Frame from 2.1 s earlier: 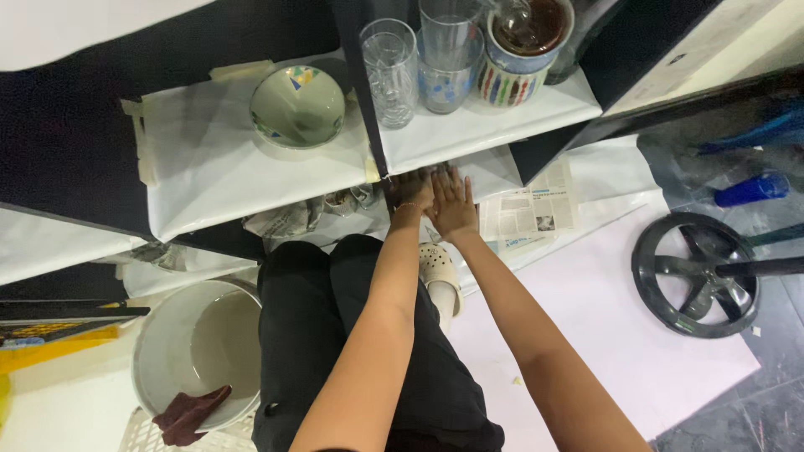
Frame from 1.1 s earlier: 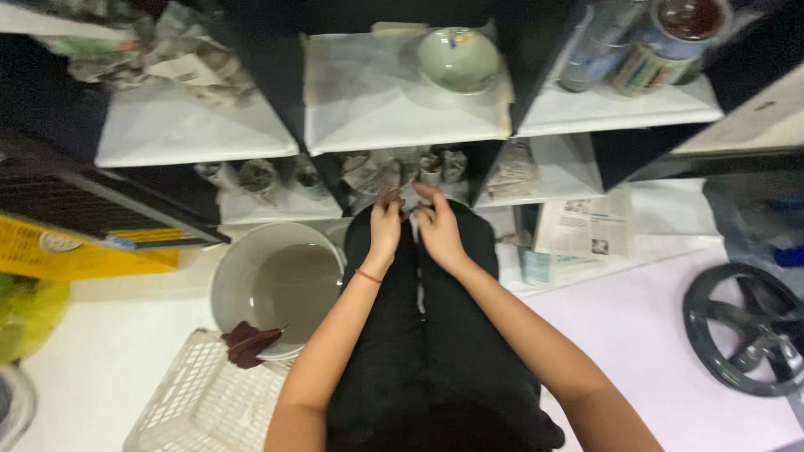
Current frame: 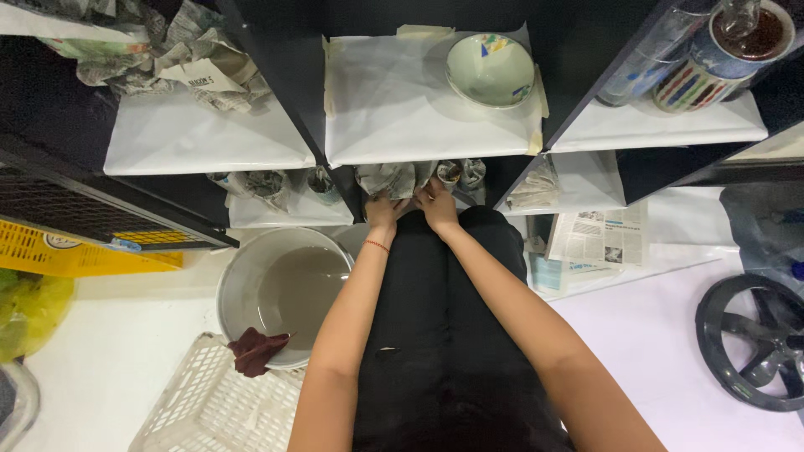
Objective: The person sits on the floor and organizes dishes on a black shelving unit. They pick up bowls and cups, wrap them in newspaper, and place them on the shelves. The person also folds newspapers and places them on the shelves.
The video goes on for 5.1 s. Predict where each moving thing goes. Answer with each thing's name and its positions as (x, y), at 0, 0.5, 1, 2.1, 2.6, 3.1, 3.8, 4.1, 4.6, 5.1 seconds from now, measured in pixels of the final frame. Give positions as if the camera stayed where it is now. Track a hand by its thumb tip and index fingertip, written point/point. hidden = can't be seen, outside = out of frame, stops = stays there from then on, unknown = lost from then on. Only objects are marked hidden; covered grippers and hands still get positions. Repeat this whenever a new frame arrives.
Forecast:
large white bowl with blue strokes: hidden hidden hidden (463, 321) (486, 290) (390, 114) (397, 95) stops
newspaper sheet with red masthead: (393, 180) (392, 181) (425, 238) (404, 245) (398, 308) (391, 283) (396, 294) (330, 330) (355, 361) (470, 386)
left hand: (387, 189)/(385, 183) (388, 192)/(387, 184) (397, 276)/(388, 250) (406, 324)/(417, 328) (339, 288)/(358, 302) (401, 278)/(404, 260) (395, 281)/(398, 260) (312, 302)/(347, 297) (303, 364)/(352, 336) outside/(321, 438)
right hand: (418, 189)/(419, 174) (417, 196)/(433, 173) (465, 264)/(492, 241) (535, 364)/(525, 336) (533, 298)/(526, 258) (424, 150)/(436, 142) (458, 176)/(431, 168) (507, 309)/(493, 251) (499, 353)/(465, 330) (612, 396)/(654, 380)

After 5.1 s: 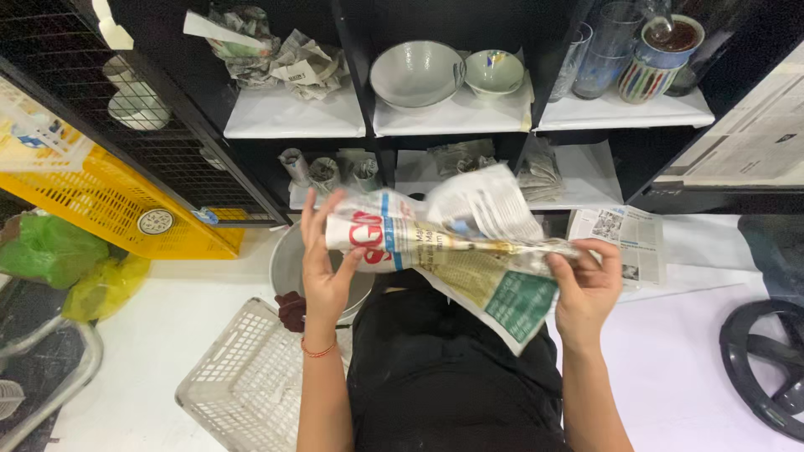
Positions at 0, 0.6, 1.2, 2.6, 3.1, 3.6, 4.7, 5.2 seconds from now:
newspaper sheet with red masthead: (452, 249) (447, 271) (433, 253) (474, 251) (474, 271) (460, 294) (459, 290) (441, 292)
left hand: (365, 249)/(353, 228) (373, 227)/(371, 211) (382, 208)/(382, 175) (454, 234)/(453, 220) (435, 270)/(439, 252) (404, 274)/(414, 269) (404, 289)/(411, 279) (409, 294)/(411, 272)
right hand: (551, 255)/(578, 240) (507, 293)/(566, 215) (512, 279)/(508, 254) (524, 262)/(536, 231) (518, 261)/(547, 220) (519, 287)/(506, 274) (506, 295)/(514, 246) (487, 294)/(487, 266)

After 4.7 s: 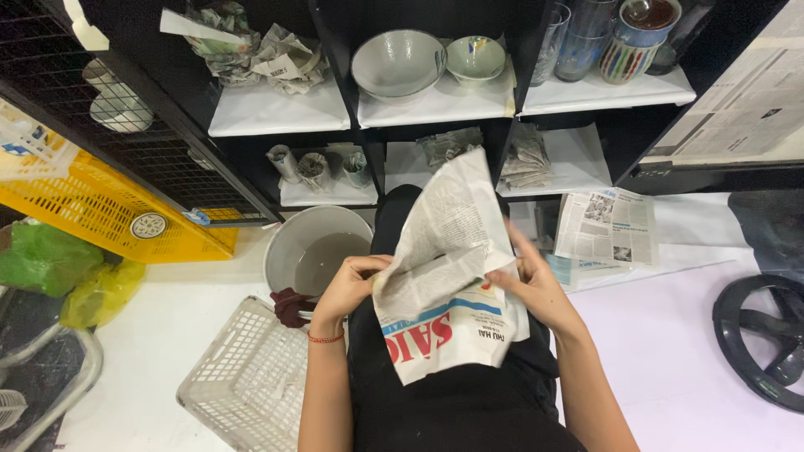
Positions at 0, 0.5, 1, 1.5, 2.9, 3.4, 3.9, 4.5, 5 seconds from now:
newspaper sheet with red masthead: (446, 276) (428, 280) (437, 302) (426, 279) (428, 259) (445, 254) (436, 235) (485, 259) (595, 181)
left hand: (392, 278)/(399, 268) (397, 283)/(399, 261) (382, 268)/(389, 262) (372, 260)/(386, 236) (398, 243)/(392, 231) (414, 260)/(359, 217) (419, 260)/(399, 218) (462, 243)/(457, 236) (524, 183)/(528, 158)
right hand: (492, 279)/(499, 230) (474, 279)/(474, 252) (485, 276)/(474, 271) (506, 277)/(488, 284) (462, 237)/(467, 240) (484, 228)/(491, 224) (473, 273)/(470, 246) (497, 272)/(510, 244) (603, 185)/(616, 169)

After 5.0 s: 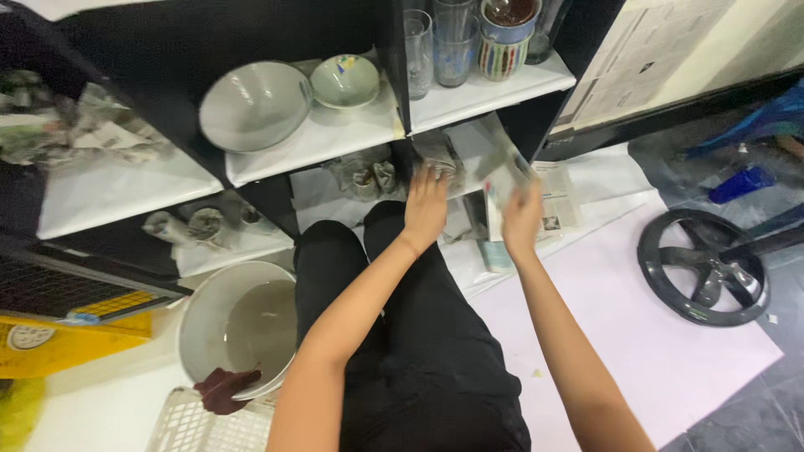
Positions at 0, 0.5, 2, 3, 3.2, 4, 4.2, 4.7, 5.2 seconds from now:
newspaper sheet with red masthead: (507, 186) (438, 152) (438, 162) (430, 157) stops
newspaper sheet with blue headline: (354, 166) (354, 166) hidden hidden (348, 189) (348, 197) (347, 198) (351, 202) (317, 206)
left hand: (442, 197)/(439, 171) (439, 198)/(437, 181) (447, 166)/(428, 152) (381, 185)/(386, 183) (334, 181)/(341, 179) (349, 185)/(340, 177) (344, 177)/(346, 178) (333, 182)/(328, 182) (308, 216)/(305, 215)
right hand: (516, 188)/(525, 169) (441, 181)/(424, 159) (457, 189)/(449, 165) (407, 191)/(392, 182) (369, 193)/(360, 175) (357, 190)/(354, 174) (358, 189)/(354, 176) (366, 185)/(367, 178) (354, 196)/(351, 164)

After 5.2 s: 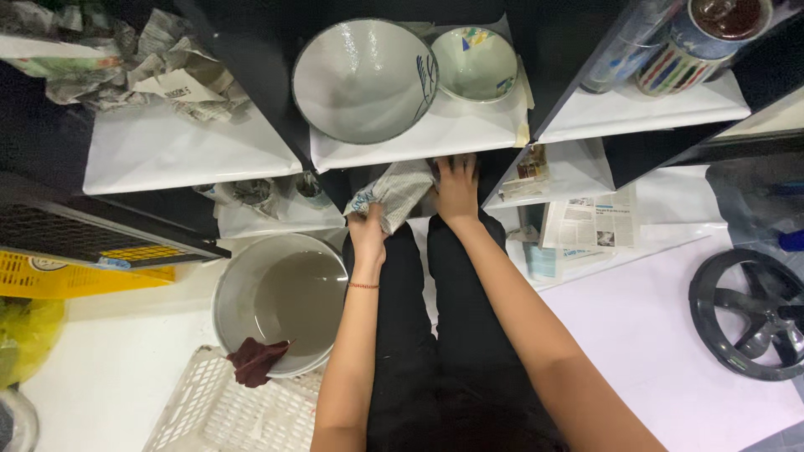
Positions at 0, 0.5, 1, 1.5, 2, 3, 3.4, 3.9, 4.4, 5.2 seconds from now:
small green patterned bowl: (474, 65) (474, 65) (474, 65) (474, 65) (474, 65) (474, 65) (474, 65) (499, 87) (469, 76) (379, 69)
rectangular green divided dish: hidden hidden hidden hidden hidden (576, 259) (595, 244) (608, 226) (625, 191) (500, 103)
newspaper sheet with blue headline: (392, 195) (414, 259) (427, 343) (446, 368) (514, 335) (452, 282) (455, 243) (463, 220) (474, 218) (400, 197)
left hand: (378, 203)/(372, 198) (362, 266)/(382, 238) (395, 379)/(390, 301) (417, 398)/(408, 324) (481, 365)/(461, 309) (460, 223)/(435, 243) (476, 153)/(502, 105) (480, 150)/(484, 134) (454, 154)/(474, 123) (369, 98)/(375, 102)
right hand: (432, 188)/(439, 150) (474, 283)/(462, 260) (477, 367)/(471, 335) (509, 360)/(514, 345) (569, 334)/(573, 310) (625, 266)/(632, 237) (610, 275)/(618, 239) (607, 260)/(621, 231) (618, 237)/(642, 197) (500, 104)/(527, 107)

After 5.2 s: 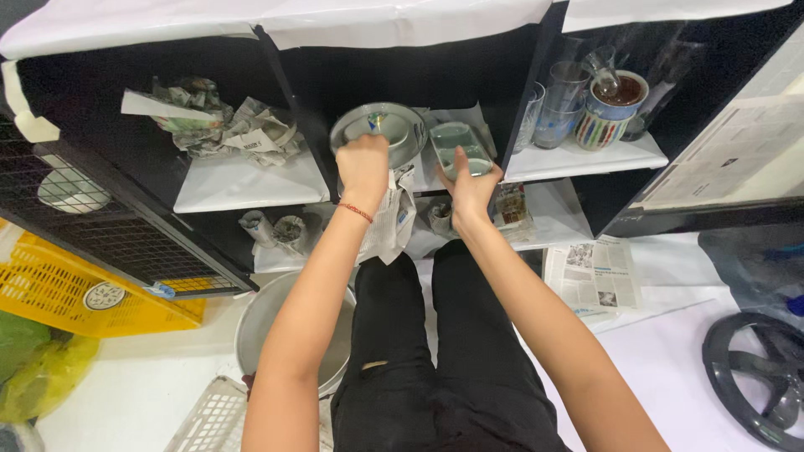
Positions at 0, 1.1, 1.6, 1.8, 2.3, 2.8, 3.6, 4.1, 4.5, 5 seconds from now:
rectangular green divided dish: (460, 149) (457, 132) stops
newspaper sheet with blue headline: (393, 218) (401, 222) (415, 256) (411, 288) (363, 361) (394, 413) (407, 448) (408, 443) outside (427, 362)
left hand: (372, 148)/(376, 151) (392, 163)/(390, 145) (381, 214)/(382, 233) (343, 268)/(341, 273) (269, 358)/(299, 350) (401, 392)/(357, 298) (405, 357)/(402, 347) (421, 353)/(421, 334) (438, 380)/(437, 365) (353, 339)/(323, 305)
right hand: (458, 149)/(482, 155) (455, 181)/(465, 153) (448, 261)/(451, 255) (454, 278)/(459, 268) (382, 380)/(398, 363) outside/(362, 398) (444, 435)/(438, 378) (445, 443)/(447, 383) (446, 443)/(449, 436) (468, 369)/(465, 340)

